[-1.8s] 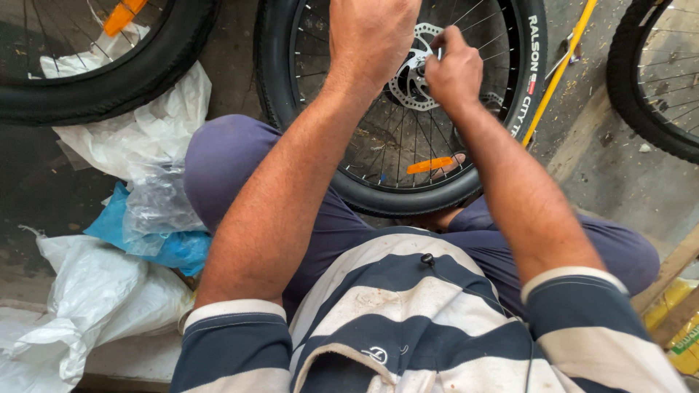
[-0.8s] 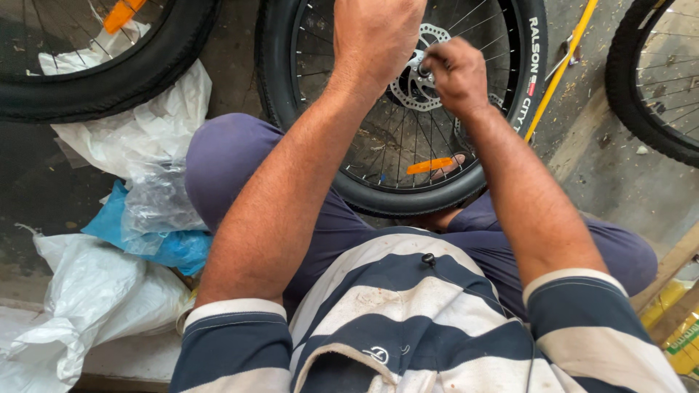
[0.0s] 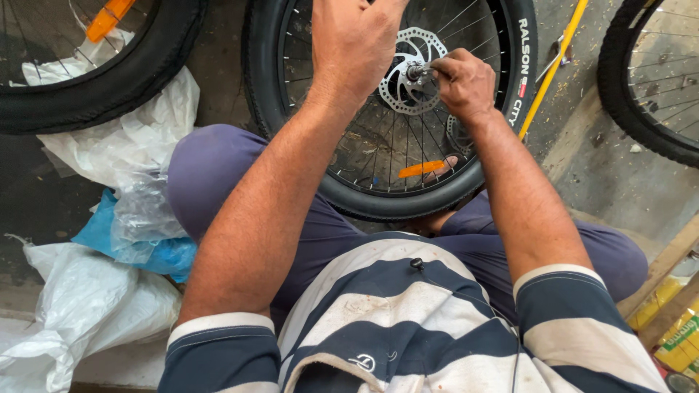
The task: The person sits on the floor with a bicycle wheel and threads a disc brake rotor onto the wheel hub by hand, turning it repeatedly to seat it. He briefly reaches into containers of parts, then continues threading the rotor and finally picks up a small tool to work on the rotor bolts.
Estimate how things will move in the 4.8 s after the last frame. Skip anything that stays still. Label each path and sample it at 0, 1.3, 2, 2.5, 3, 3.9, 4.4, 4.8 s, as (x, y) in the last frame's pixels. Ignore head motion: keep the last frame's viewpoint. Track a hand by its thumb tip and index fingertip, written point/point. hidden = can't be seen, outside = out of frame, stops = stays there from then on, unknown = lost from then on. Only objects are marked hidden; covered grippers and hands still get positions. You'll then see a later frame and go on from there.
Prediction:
small L-shaped hex key: (426, 70) (425, 73) (435, 77) (422, 84) (421, 82) (421, 92) (433, 86) (431, 89)
left hand: outside/(376, 36) outside/(380, 49) (408, 9)/(382, 46) (393, 23)/(394, 35) (392, 21)/(393, 39) (392, 28)/(392, 38) (396, 31)/(398, 42) (399, 30)/(402, 39)
right hand: (432, 66)/(431, 68) (435, 71)/(428, 69) (433, 68)/(437, 72) (422, 86)/(423, 85) (427, 89)/(425, 86) (419, 88)/(426, 96) (437, 79)/(441, 84) (435, 84)/(433, 84)

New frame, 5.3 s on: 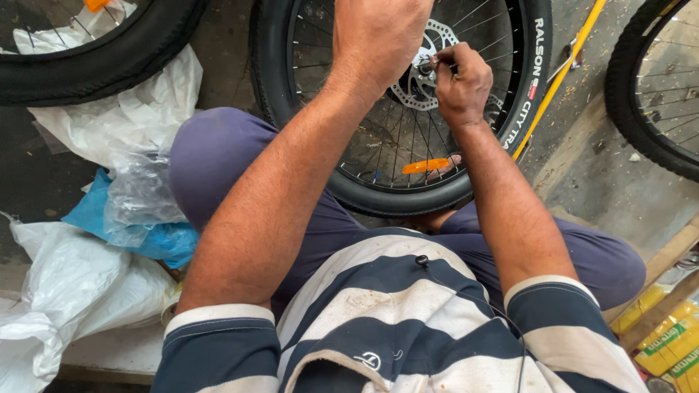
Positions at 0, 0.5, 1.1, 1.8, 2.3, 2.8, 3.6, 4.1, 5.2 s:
small L-shaped hex key: (435, 61) (433, 59) (425, 64) (425, 63) (437, 45) (432, 47) (432, 49) (430, 53) (440, 76)
left hand: (420, 6)/(426, 13) (422, 0)/(432, 5) (429, 1)/(438, 8) outside/(418, 5) outside/(424, 2) outside/(428, 9) outside/(409, 23) outside/(414, 22) outside/(424, 2)
right hand: (443, 46)/(438, 55) (442, 45)/(434, 53) (424, 57)/(431, 57) (428, 52)/(427, 54) (437, 42)/(437, 38) (439, 43)/(433, 40) (431, 44)/(434, 40) (425, 47)/(433, 43) (453, 74)/(447, 68)

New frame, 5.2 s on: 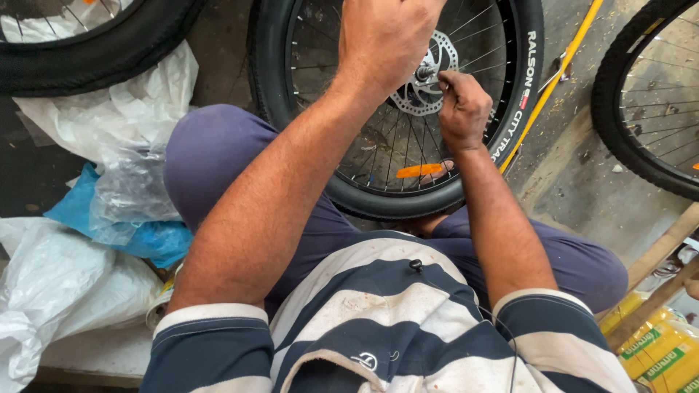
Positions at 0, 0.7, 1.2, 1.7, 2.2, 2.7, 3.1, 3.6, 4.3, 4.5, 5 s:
small L-shaped hex key: (437, 82) (430, 72) (429, 82) (427, 78) (448, 51) (437, 54) (441, 56) (453, 44) (440, 78) (436, 79) (437, 84)
left hand: outside/(426, 7) (428, 6)/(428, 19) (430, 7)/(430, 17) outside/(413, 17) outside/(412, 14) outside/(415, 18) outside/(415, 23) outside outside/(425, 15) outside/(431, 11) (428, 10)/(433, 19)
right hand: (449, 80)/(444, 74) (435, 74)/(434, 76) (432, 86)/(433, 75) (426, 79)/(428, 76) (457, 51)/(454, 42) (449, 50)/(441, 46) (442, 47)/(445, 49) (466, 45)/(459, 42) (454, 77)/(447, 70) (449, 76)/(442, 70) (440, 88)/(437, 77)

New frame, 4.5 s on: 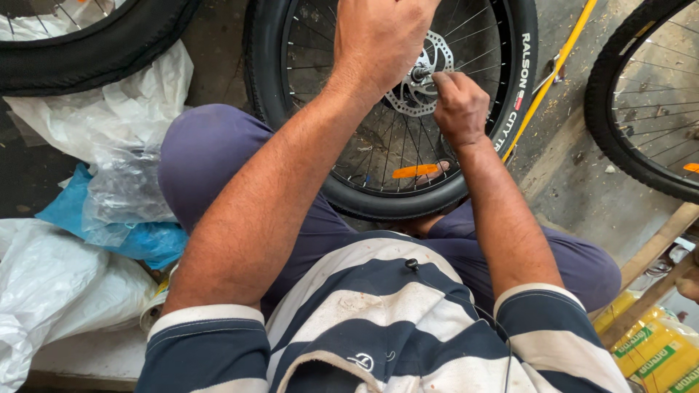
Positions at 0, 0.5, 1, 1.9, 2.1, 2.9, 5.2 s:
black bicycle wheel with fitted brake rotor: (398, 76) (398, 76) (398, 76) (398, 76) (398, 76) (398, 76) (660, 222)
small L-shaped hex key: (430, 81) (431, 85) (435, 84) (437, 73) (437, 73) (447, 95) hidden
left hand: (426, 1)/(425, 13) (423, 12)/(427, 21) outside/(407, 26) outside/(406, 27) outside/(403, 34) (446, 93)/(424, 89) outside
right hand: (444, 78)/(437, 71) (435, 89)/(432, 78) (448, 75)/(440, 71) (446, 71)/(441, 63) (443, 67)/(442, 69) (464, 95)/(457, 86) unknown

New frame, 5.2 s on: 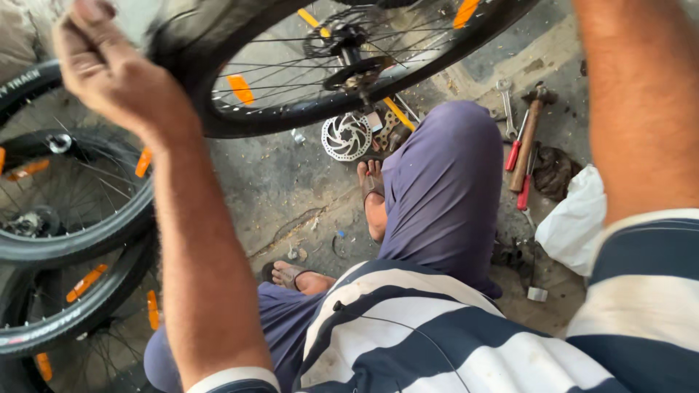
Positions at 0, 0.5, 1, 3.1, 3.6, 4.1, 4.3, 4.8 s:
black bicycle wheel with fitted brake rotor: (349, 46) (502, 50) (642, 54) outside outside outside outside hidden
small L-shaped hex key: hidden outside (305, 64) (316, 139) (313, 168) (275, 232) (259, 223) (277, 214)
left hand: (84, 11)/(115, 21) outside (311, 80)/(323, 90) (318, 144)/(325, 149) (322, 180)/(323, 179) (274, 245)/(274, 243) (260, 234)/(263, 232) (272, 226)/(274, 226)

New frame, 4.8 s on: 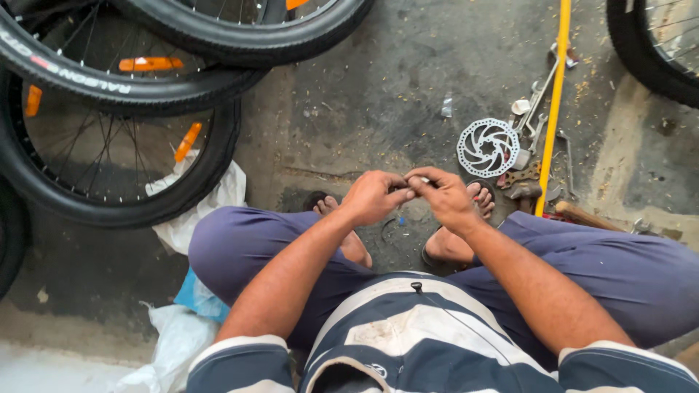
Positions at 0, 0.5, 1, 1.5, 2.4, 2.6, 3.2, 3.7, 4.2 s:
black bicycle wheel with silver threaded hub: (240, 13) (240, 13) outside outside (403, 129) (400, 125) (402, 135) (392, 116) (387, 114)
silver disc brake rotor: (488, 147) (488, 147) (489, 143) (489, 134) (496, 171) (490, 162) (461, 149) (408, 103) (391, 110)
left hand: (409, 190)/(403, 187) (277, 54)/(296, 82) (262, 7)/(280, 42) outside/(285, 19) (434, 232)/(421, 253) (429, 230)/(414, 254) (424, 195)/(432, 203) (397, 136)/(400, 135) (385, 135)/(386, 142)
right hand: (415, 177)/(408, 173) (461, 162)/(474, 161) (471, 151)/(476, 123) (484, 140)/(506, 127) (573, 198)/(552, 189) (569, 187)/(549, 180) (522, 167)/(505, 168) (460, 200)/(471, 180) (453, 197)/(459, 181)

